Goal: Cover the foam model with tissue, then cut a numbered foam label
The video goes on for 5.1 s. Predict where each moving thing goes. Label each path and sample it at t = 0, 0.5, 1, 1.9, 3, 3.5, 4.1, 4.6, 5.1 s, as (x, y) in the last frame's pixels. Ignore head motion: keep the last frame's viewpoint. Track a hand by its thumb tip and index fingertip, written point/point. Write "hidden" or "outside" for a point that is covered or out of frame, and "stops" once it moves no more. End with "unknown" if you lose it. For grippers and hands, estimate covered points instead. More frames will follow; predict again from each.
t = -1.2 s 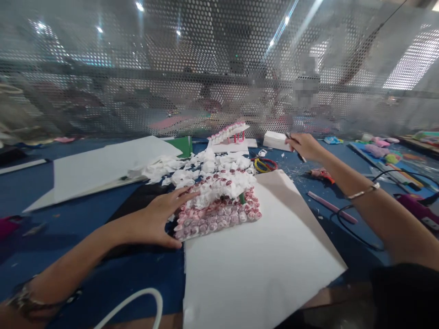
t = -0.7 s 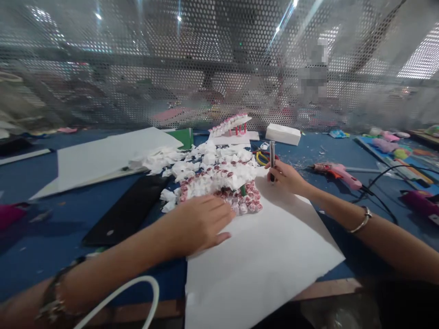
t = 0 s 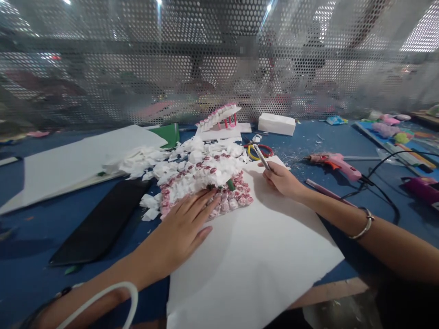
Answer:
pink and white tissue-covered foam model with green posts: (207, 186) (208, 187) (208, 185) (210, 185) (208, 196) (207, 196) (213, 193) (215, 185) (214, 184)
slim silver craft knife: (263, 160) (263, 166) (257, 169) (266, 166) (270, 166) (271, 167) (293, 174) (198, 231) (199, 229)
left hand: (209, 225)/(222, 198) (210, 223)/(221, 201) (207, 224)/(220, 202) (209, 225)/(220, 201) (185, 187)/(181, 177) (171, 170)/(172, 160) (164, 225)/(186, 221) (170, 229)/(193, 223) (166, 226)/(195, 221)
right hand: (266, 172)/(257, 168) (266, 174)/(263, 180) (263, 175)/(261, 181) (270, 175)/(259, 162) (266, 168)/(262, 168) (262, 162)/(262, 172) (283, 166)/(272, 175) (182, 231)/(177, 243) (185, 228)/(181, 239)

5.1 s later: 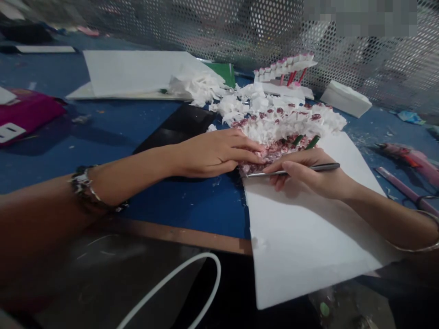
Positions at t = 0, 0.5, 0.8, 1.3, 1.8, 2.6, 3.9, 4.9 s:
slim silver craft knife: (294, 171) (295, 174) (294, 173) (295, 172) (304, 177) (307, 173) (328, 170) (350, 167)
right hand: (279, 165)/(265, 176) (277, 169)/(264, 179) (278, 168)/(265, 177) (280, 168)/(268, 177) (287, 176)/(275, 183) (294, 171)/(280, 175) (317, 169)/(301, 171) (340, 165)/(325, 168)

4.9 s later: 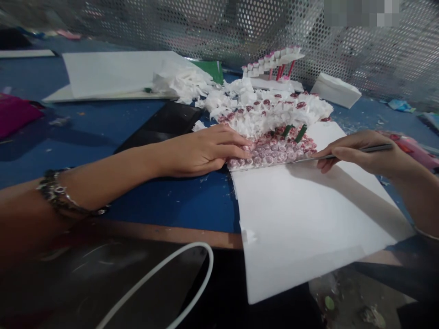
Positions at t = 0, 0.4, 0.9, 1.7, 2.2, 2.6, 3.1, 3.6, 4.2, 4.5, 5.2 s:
pink and white tissue-covered foam model with green posts: (272, 132) (273, 133) (274, 133) (273, 133) (273, 132) (271, 132) (273, 133) (268, 125) (274, 128) (295, 134) hidden
large white foam sheet: (307, 201) (307, 201) (307, 201) (307, 201) (307, 201) (307, 201) (310, 190) (298, 187) (288, 195) (283, 209) hidden
slim silver craft knife: (340, 154) (346, 153) (354, 150) (365, 150) (368, 149) (436, 113) (338, 121) (339, 129) (336, 141) (355, 162) (403, 205)
left hand: (226, 155)/(249, 161) (227, 155)/(250, 160) (227, 156)/(249, 160) (227, 155)/(249, 159) (225, 155)/(248, 159) (226, 154)/(246, 159) (297, 298)/(317, 259) (247, 235)/(266, 219) (183, 213)/(216, 216) (160, 162)/(200, 172) unknown
right hand: (329, 153)/(315, 158) (335, 152)/(323, 158) (343, 148)/(332, 155) (356, 147)/(343, 156) (360, 147)/(347, 156) (432, 106)/(415, 91) (328, 125)/(324, 127) (331, 134)/(325, 133) (330, 144)/(324, 144) (348, 164)/(343, 163) (381, 201)/(375, 201)

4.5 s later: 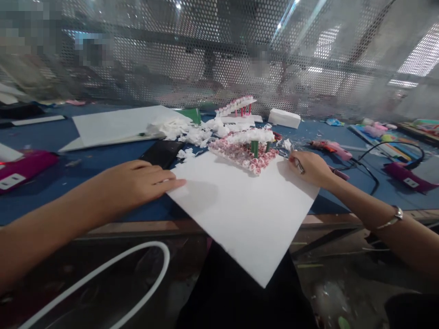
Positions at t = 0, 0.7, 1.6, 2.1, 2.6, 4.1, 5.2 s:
pink and white tissue-covered foam model with green posts: (247, 149) hidden (261, 156) stops
large white foam sheet: (244, 199) hidden (238, 217) stops
slim silver craft knife: (296, 162) (319, 181) (288, 173) (286, 173) (290, 177) (293, 175) (298, 171)
right hand: (292, 164)/(291, 164) (307, 182)/(306, 184) (281, 177)/(274, 179) (277, 180)/(271, 181) (274, 188)/(270, 188) (281, 183)/(277, 183) (294, 175)/(290, 177)

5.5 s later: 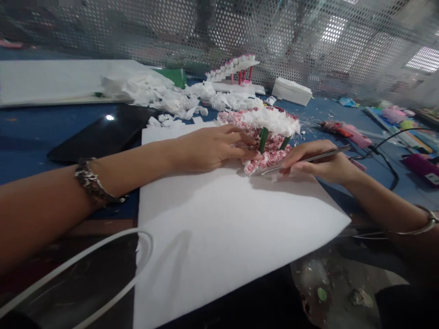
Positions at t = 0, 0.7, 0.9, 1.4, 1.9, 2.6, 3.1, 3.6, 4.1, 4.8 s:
slim silver craft knife: (307, 160) (305, 166) (306, 166) (316, 162) (321, 157) (329, 154) (332, 155) (334, 155) (339, 154) (341, 155)
right hand: (292, 170)/(286, 170) (287, 177)/(281, 176) (288, 178)/(282, 176) (299, 170)/(293, 169) (306, 162)/(302, 165) (315, 157)/(311, 161) (319, 156)/(314, 159) (322, 155)/(316, 158) (327, 154)/(323, 157) (328, 154)/(325, 159)

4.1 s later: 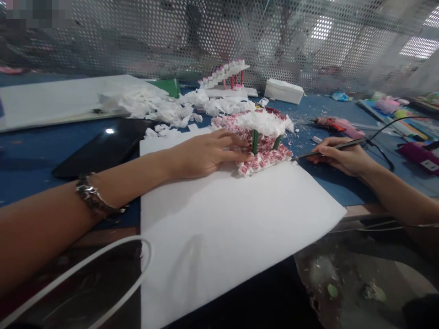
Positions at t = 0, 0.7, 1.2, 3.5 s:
pink and white tissue-covered foam model with green posts: (253, 141) (253, 141) (256, 141) (279, 75)
slim silver craft knife: (331, 149) (333, 150) (337, 141) hidden
left hand: (233, 161)/(249, 160) (231, 160)/(248, 161) (229, 157)/(246, 156) (226, 175)/(239, 172)
right hand: (318, 150)/(317, 153) (320, 150)/(318, 155) (323, 141)/(319, 141) (267, 81)/(268, 86)

